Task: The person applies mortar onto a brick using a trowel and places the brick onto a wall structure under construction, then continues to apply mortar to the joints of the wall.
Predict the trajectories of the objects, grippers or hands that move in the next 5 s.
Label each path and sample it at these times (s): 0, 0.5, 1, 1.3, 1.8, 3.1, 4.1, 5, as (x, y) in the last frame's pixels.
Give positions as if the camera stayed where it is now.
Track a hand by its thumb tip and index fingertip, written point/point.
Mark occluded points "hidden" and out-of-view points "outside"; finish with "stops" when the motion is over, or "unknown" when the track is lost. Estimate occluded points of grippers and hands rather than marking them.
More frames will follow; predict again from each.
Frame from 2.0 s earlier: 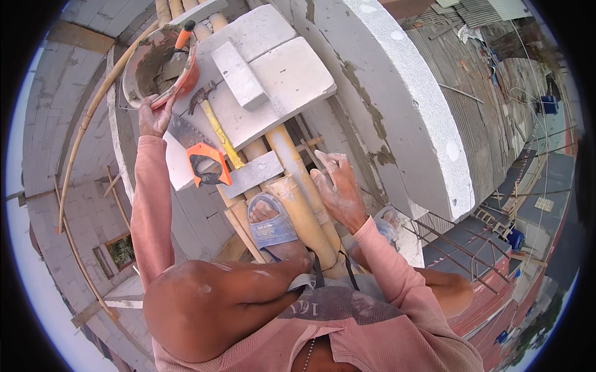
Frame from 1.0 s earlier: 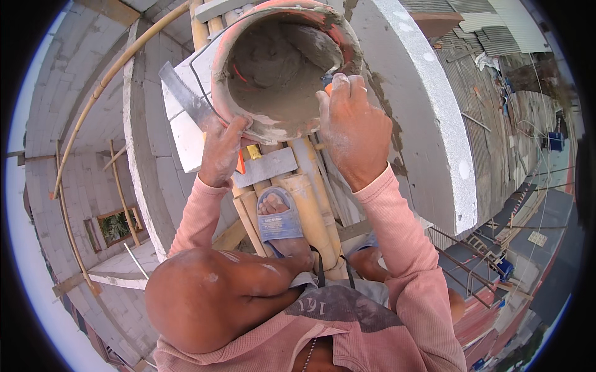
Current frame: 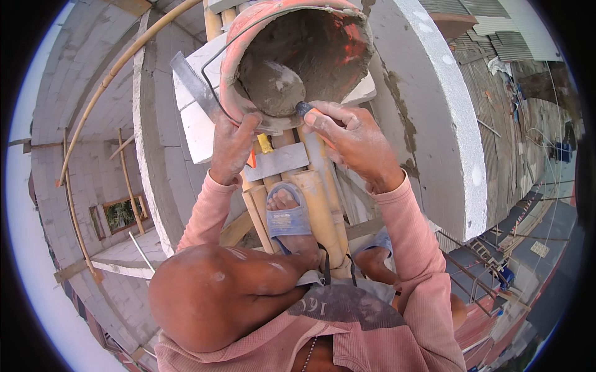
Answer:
red plastic mortar bucket: (296, 63) (224, 19) (203, 38) (209, 36) (206, 42) (208, 35) (216, 25) (284, 41)
orange-handled trowel: (294, 100) (344, 109) (398, 278) (402, 247) (394, 234) (378, 245) (386, 257) (320, 47)
left hand: (255, 118)/(255, 97) (202, 65)/(210, 59) (183, 69)/(198, 61) (189, 65)/(202, 58) (184, 73)/(203, 66) (185, 57)/(194, 56) (189, 58)/(200, 58) (234, 77)/(238, 69)
right hand: (307, 121)/(306, 113) (380, 163)/(366, 132) (385, 310)/(383, 289) (379, 252)/(383, 248) (369, 233)/(376, 236) (355, 237)/(356, 238) (367, 265)/(368, 263) (333, 85)/(337, 72)

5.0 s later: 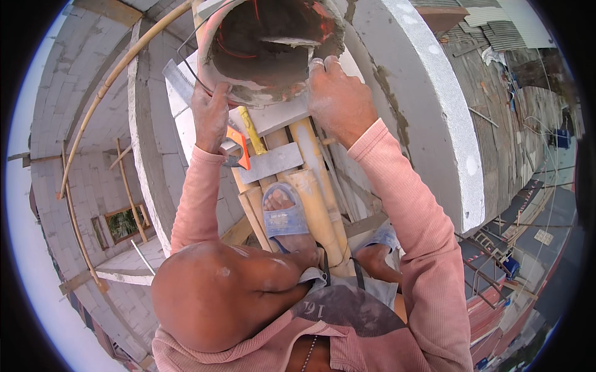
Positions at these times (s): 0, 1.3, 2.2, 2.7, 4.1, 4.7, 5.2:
red plastic mortar bucket: (271, 45) (214, 22) (204, 33) stops
orange-handled trowel: (305, 48) (324, 53) (370, 164) (364, 175) (358, 164) (345, 137) (352, 166)
small white cut brick: (276, 62) (276, 62) (274, 63) (267, 75) (279, 108) (298, 114) (267, 101)
left hand: (223, 84)/(228, 75) (197, 43)/(204, 41) (292, 63)/(249, 50) (238, 89)/(248, 79) (248, 94)/(284, 88) (279, 98)/(306, 90) (249, 92)/(271, 79)
right hand: (321, 85)/(325, 72) (353, 62)/(322, 73) (388, 184)/(366, 187) (380, 194)/(360, 196) (371, 190)/(353, 190) (338, 172)/(349, 161) (363, 199)/(368, 182)

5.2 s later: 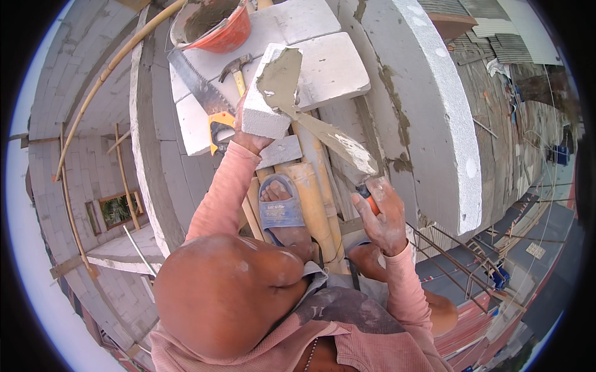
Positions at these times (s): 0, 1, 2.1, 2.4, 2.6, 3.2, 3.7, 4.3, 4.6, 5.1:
orange-handled trowel: (354, 160) (218, 10) (254, 6) stops
small white cut brick: (272, 91) (234, 100) (425, 231) (434, 264) (436, 256) (434, 239) (445, 231) (445, 229) (441, 228) (460, 245)
left hand: (254, 81)/(278, 70) (230, 100)/(256, 91) (379, 200)/(393, 193) (326, 228)/(319, 201) (340, 219)/(322, 196) (407, 225)/(410, 229) (416, 220)/(415, 222) (412, 215)/(413, 216) (423, 213)/(424, 219) (433, 245)/(482, 234)
right hand: (362, 195)/(368, 178) (223, 15)/(229, 22) (400, 268)/(450, 247) (409, 285)/(453, 264) (415, 274)/(457, 261) (432, 264)/(467, 251) (445, 259)/(471, 247) (442, 254)/(469, 239) (447, 310)/(473, 305) (476, 281)/(489, 277)

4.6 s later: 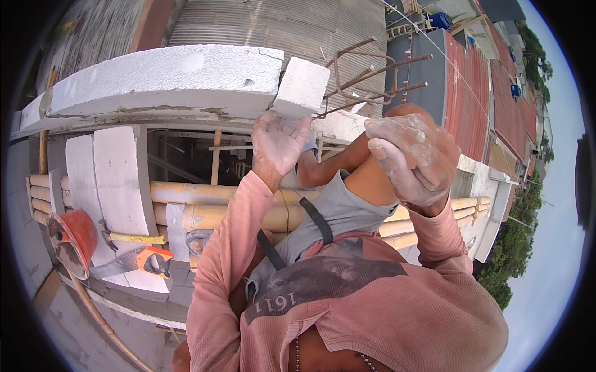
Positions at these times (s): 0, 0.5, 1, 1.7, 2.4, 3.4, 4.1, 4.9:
left hand: (268, 111)/(285, 105) (287, 126)/(297, 53) (288, 113)/(314, 59) (294, 106)/(310, 55) (278, 116)/(306, 52) (279, 99)/(304, 46) (280, 109)/(293, 44) (267, 98)/(291, 44)
right hand: (373, 151)/(381, 117) (370, 78)/(391, 49) (367, 105)/(368, 62) (362, 97)/(355, 60) (369, 88)/(376, 57) (300, 122)/(298, 116) (291, 119)/(295, 110) (295, 116)/(299, 111)

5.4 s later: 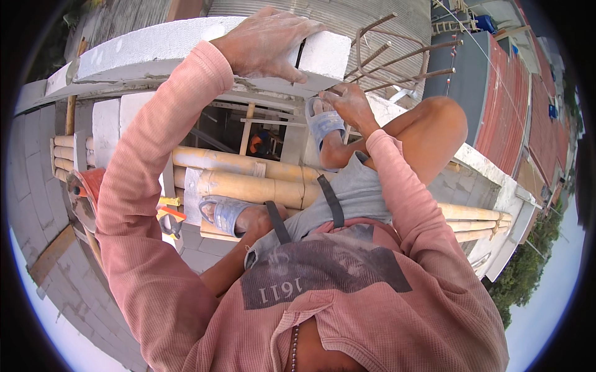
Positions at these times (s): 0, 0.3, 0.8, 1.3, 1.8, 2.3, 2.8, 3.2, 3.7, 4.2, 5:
red plastic mortar bucket: (85, 197) (85, 197) (85, 197) (85, 197) (82, 217) (72, 197) (105, 163) (96, 174) (108, 168) (115, 166) (135, 149)
orange-handled trowel: (76, 193) (76, 193) (76, 193) (76, 193) (79, 207) (89, 192) (166, 125) (223, 133) (184, 132) (177, 158) (321, 120)
left hand: (295, 71)/(318, 21) (300, 85)/(317, 26) (231, 137)/(230, 75) (101, 260)/(104, 255) (99, 207)/(101, 197) (117, 190)/(116, 180) (145, 172)/(149, 162) (138, 181)/(142, 173) (146, 186)/(139, 174) (156, 193)/(150, 177) (155, 195)/(151, 182)
right hand: (323, 94)/(325, 91) (322, 95)/(325, 92) (328, 119)/(340, 97) (247, 165)/(233, 152) (145, 174)/(136, 162) (128, 169)/(129, 152) (214, 128)/(204, 114) (257, 147)/(253, 128) (223, 131)/(210, 113) (219, 164)/(216, 143) (354, 146)/(320, 162)

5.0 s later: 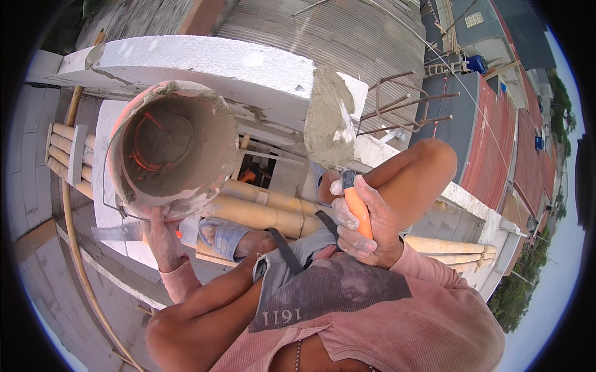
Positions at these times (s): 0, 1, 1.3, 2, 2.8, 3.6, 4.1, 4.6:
red plastic mortar bucket: (171, 151) (183, 150) (207, 147) (207, 138) (191, 158) (190, 163) stops
orange-handled trowel: (339, 153) (278, 187) (265, 144) (195, 180) (333, 159) (346, 165) (353, 150) (382, 151)
left hand: (161, 206)/(157, 193) (174, 203)/(172, 191) (192, 197)/(190, 188) (212, 200)/(209, 192) (197, 214)/(193, 203) stops
right hand: (365, 178)/(337, 190) (305, 225)/(298, 231) (311, 166)/(304, 153) (233, 201)/(225, 177) (350, 186)/(352, 174) (361, 195)/(363, 186) (370, 187)/(369, 176) (406, 191)/(394, 182)

